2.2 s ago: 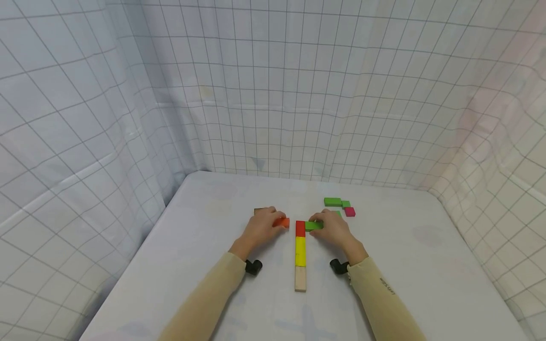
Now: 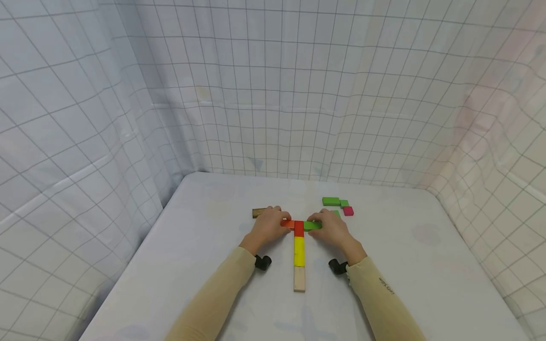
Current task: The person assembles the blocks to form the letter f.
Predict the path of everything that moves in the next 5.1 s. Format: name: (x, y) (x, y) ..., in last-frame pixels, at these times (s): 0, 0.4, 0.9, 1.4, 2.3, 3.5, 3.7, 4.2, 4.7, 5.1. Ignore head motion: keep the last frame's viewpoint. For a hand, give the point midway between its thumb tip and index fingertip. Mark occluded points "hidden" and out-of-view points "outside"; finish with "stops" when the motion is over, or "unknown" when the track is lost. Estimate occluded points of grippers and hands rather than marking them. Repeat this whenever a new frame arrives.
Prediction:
left hand: (282, 226) (282, 226) (282, 226) (281, 221) (262, 207) (255, 212) (256, 213) (254, 214) (257, 212) (256, 208)

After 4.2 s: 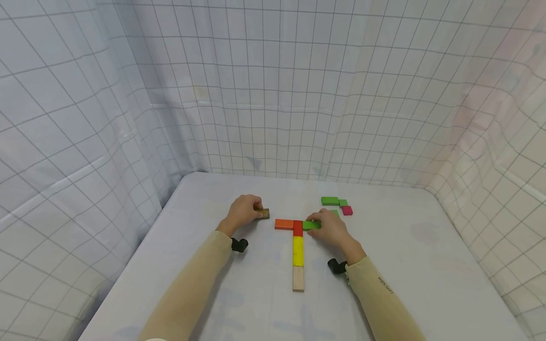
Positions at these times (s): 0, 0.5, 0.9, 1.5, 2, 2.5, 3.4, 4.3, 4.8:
brown wooden block: (263, 213) (263, 214) (262, 208) (263, 204) (271, 200) (281, 201) (293, 204) (298, 208) (299, 210)
left hand: (253, 214) (256, 212) (256, 208) (256, 199) (264, 195) (273, 197) (286, 200) (290, 204) (290, 206)

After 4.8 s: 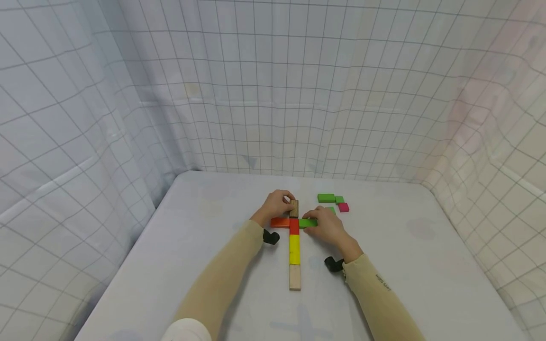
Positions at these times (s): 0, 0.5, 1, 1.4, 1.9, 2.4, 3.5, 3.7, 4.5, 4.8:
left hand: (286, 204) (286, 206) (286, 207) (285, 207) (285, 206) (283, 205) (276, 228) (277, 230) stops
right hand: (295, 225) (295, 225) (295, 225) (295, 225) (295, 225) (297, 227) (318, 196) (318, 197) (314, 199) (314, 200)

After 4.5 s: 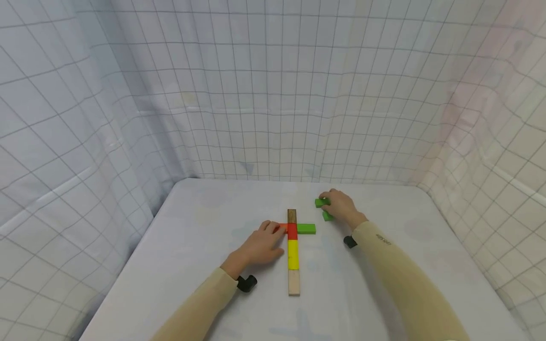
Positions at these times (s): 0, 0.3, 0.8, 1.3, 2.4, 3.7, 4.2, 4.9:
long green block: (322, 202) (322, 203) (322, 203) (320, 201) (300, 202) stops
right hand: (312, 203) (312, 204) (312, 204) (309, 203) (290, 203) stops

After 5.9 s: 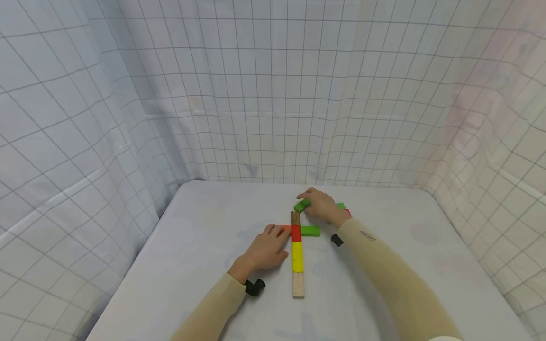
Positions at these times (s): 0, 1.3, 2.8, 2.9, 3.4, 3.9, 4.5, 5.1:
small green square block: hidden (331, 220) (332, 220) (332, 221) (332, 220) (332, 219) (331, 213) (329, 202)
right hand: (293, 204) (319, 213) (322, 220) (323, 220) (323, 220) (321, 219) (321, 213) (319, 204)

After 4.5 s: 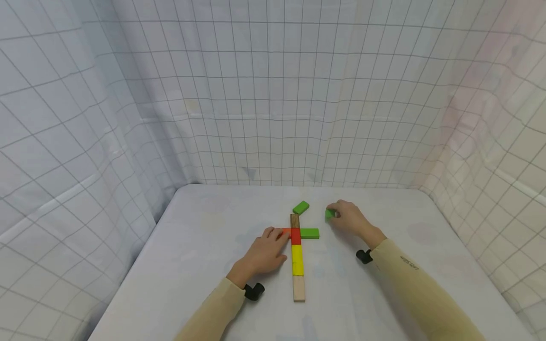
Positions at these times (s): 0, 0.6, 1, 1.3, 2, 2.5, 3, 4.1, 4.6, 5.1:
small green square block: (329, 214) (327, 204) (322, 200) (319, 197) (315, 198) (314, 202) stops
right hand: (320, 214) (317, 206) (312, 202) (309, 198) (306, 200) (305, 203) (304, 204) (307, 201) (310, 198) (319, 200)

